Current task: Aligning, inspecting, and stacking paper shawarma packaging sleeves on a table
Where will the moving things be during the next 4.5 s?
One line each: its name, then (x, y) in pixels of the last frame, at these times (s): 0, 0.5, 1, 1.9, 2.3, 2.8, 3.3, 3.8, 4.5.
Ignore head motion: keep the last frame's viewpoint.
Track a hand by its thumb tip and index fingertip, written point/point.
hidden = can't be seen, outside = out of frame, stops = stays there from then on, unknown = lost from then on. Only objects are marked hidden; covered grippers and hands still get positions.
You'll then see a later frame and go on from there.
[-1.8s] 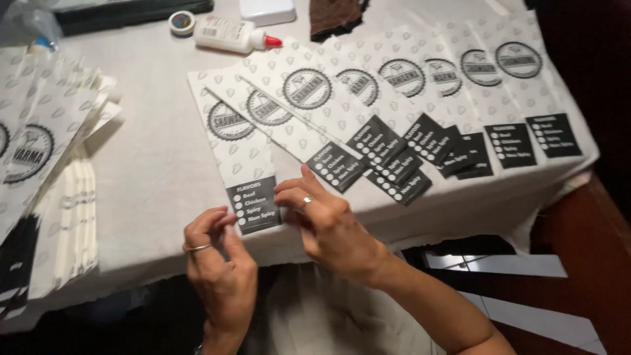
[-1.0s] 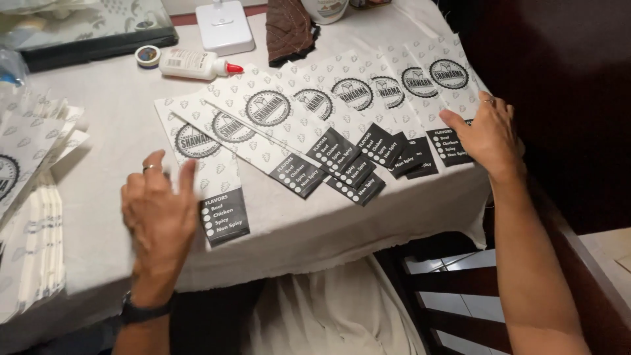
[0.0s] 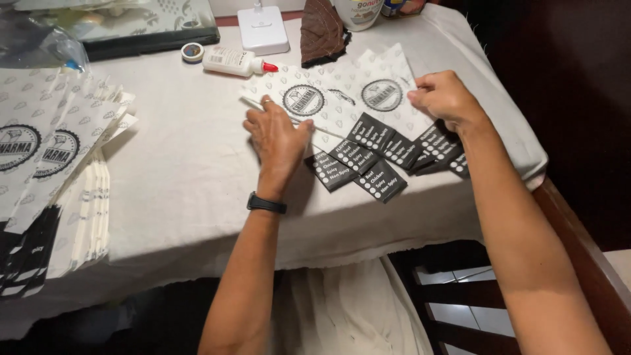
bundle of shawarma paper sleeves: (353, 114) (352, 135) (344, 87) (290, 114) (283, 117) (336, 131) (342, 138) (340, 137) (336, 152)
left hand: (311, 124)/(264, 102) (331, 129)/(287, 106) (342, 109)/(321, 108) (304, 121)/(297, 116) (308, 129)/(292, 115) (231, 160)/(235, 151) (291, 169)/(253, 131) (306, 161)/(264, 120) (298, 167)/(253, 122)
right hand: (410, 95)/(414, 84) (365, 123)/(377, 94) (336, 92)/(320, 38) (382, 138)/(399, 114) (349, 167)/(415, 92) (406, 136)/(423, 130) (436, 116)/(447, 101) (421, 151)/(462, 99) (456, 93)/(473, 80)

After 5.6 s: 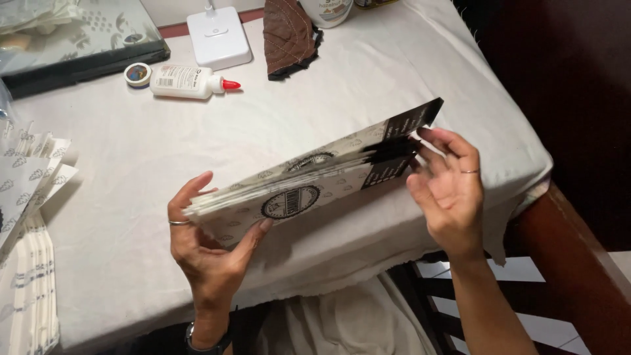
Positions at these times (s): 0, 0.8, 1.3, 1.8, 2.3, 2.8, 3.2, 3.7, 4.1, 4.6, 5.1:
right hand: (409, 179)/(436, 134) (426, 152)/(425, 150) (415, 152)/(421, 152) (426, 149)/(432, 136) (416, 143)/(414, 146) (408, 155)/(407, 152) (430, 146)/(430, 145) (410, 154)/(410, 146) (418, 144)/(415, 154) (406, 150)/(406, 155) (421, 144)/(425, 143)

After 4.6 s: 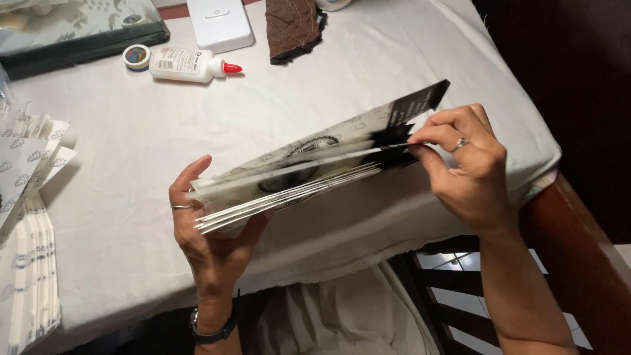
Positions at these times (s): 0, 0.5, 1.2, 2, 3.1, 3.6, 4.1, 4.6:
bundle of shawarma paper sleeves: (312, 173) (315, 177) (311, 174) (310, 173) (310, 176) (308, 173) (308, 184) (307, 185)
right hand: (410, 136)/(411, 141) (426, 130)/(431, 129) (418, 146)/(416, 144) (430, 145)/(422, 140) (449, 114)/(463, 92) (444, 107)/(462, 98) (438, 144)/(440, 97) (442, 120)/(446, 112)

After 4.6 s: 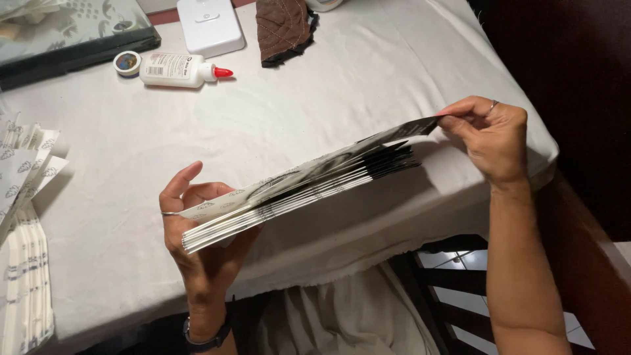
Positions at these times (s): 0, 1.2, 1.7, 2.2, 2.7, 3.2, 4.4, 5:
bundle of shawarma paper sleeves: (300, 189) (294, 193) (299, 192) (321, 306) outside (327, 349) (288, 313) (289, 273)
left hand: (269, 213)/(195, 168) (257, 216)/(206, 174) (259, 216)/(219, 182) (337, 353)/(309, 270) (368, 339)/(355, 338) (328, 328)/(326, 321) (295, 280)/(282, 299) (229, 303)/(222, 280)
right hand: (436, 120)/(439, 111) (403, 170)/(397, 160) (405, 178)/(395, 149) (423, 294)/(420, 264) (367, 343)/(381, 319) (331, 338)/(335, 331) (369, 266)/(364, 269) (386, 218)/(377, 205)

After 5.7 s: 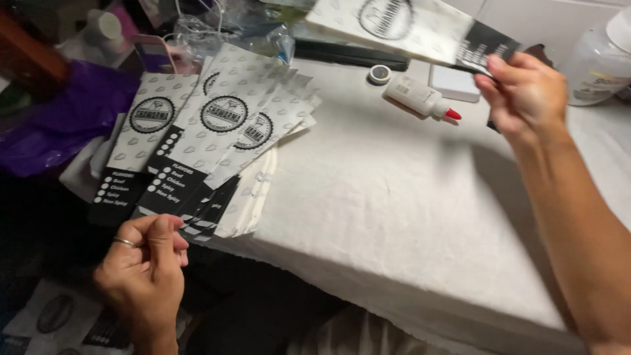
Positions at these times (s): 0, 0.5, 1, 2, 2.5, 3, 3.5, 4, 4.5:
bundle of shawarma paper sleeves: (409, 28) (338, 52) (312, 53) (324, 61) stops
single shawarma paper sleeve: (215, 128) (215, 128) (219, 133) (461, 191) (525, 204) (536, 208) (531, 206) (537, 208) (549, 216)
single shawarma paper sleeve: hidden hidden hidden hidden (460, 194) (468, 192) (468, 192) (464, 192) (476, 197)
left hand: (158, 215)/(175, 224) (220, 203)/(161, 160) (229, 200)/(180, 176) (445, 256)/(451, 248) (492, 303)/(472, 260) (510, 294)/(510, 290) (502, 283)/(509, 281) (465, 292)/(469, 267) (470, 285)/(477, 278)
right hand: (486, 63)/(511, 73) (402, 66)/(412, 60) (362, 54)/(385, 59) (487, 262)/(474, 245) (562, 279)/(552, 258) (535, 311)/(538, 303) (535, 296)/(539, 298) (505, 304)/(521, 278) (543, 313)/(550, 306)

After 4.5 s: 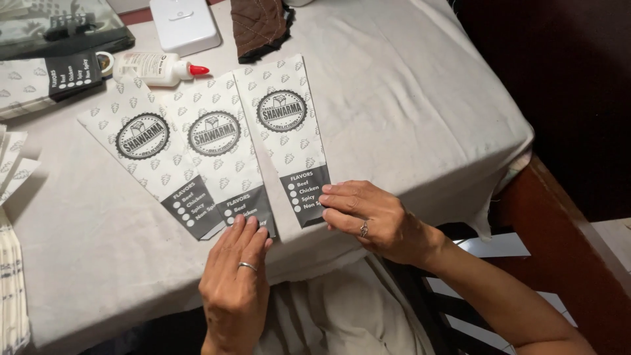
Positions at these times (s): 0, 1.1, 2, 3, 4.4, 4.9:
single shawarma paper sleeve: (289, 135) (454, 69) stops
single shawarma paper sleeve: (223, 158) (320, 125) (314, 127) (324, 120) (417, 82) (419, 82)
single shawarma paper sleeve: (156, 158) (251, 124) (252, 121) (252, 121) (330, 111) (328, 110)
left hand: (265, 242)/(265, 233) (348, 213)/(351, 207) (346, 210)/(345, 209) (351, 215)/(365, 198) (420, 162)/(405, 146) (397, 152)/(403, 139)
right hand: (328, 222)/(328, 214) (514, 128)/(499, 124) (367, 208)/(364, 199) (449, 152)/(434, 141) (443, 150)/(445, 140) (447, 148)/(447, 142)

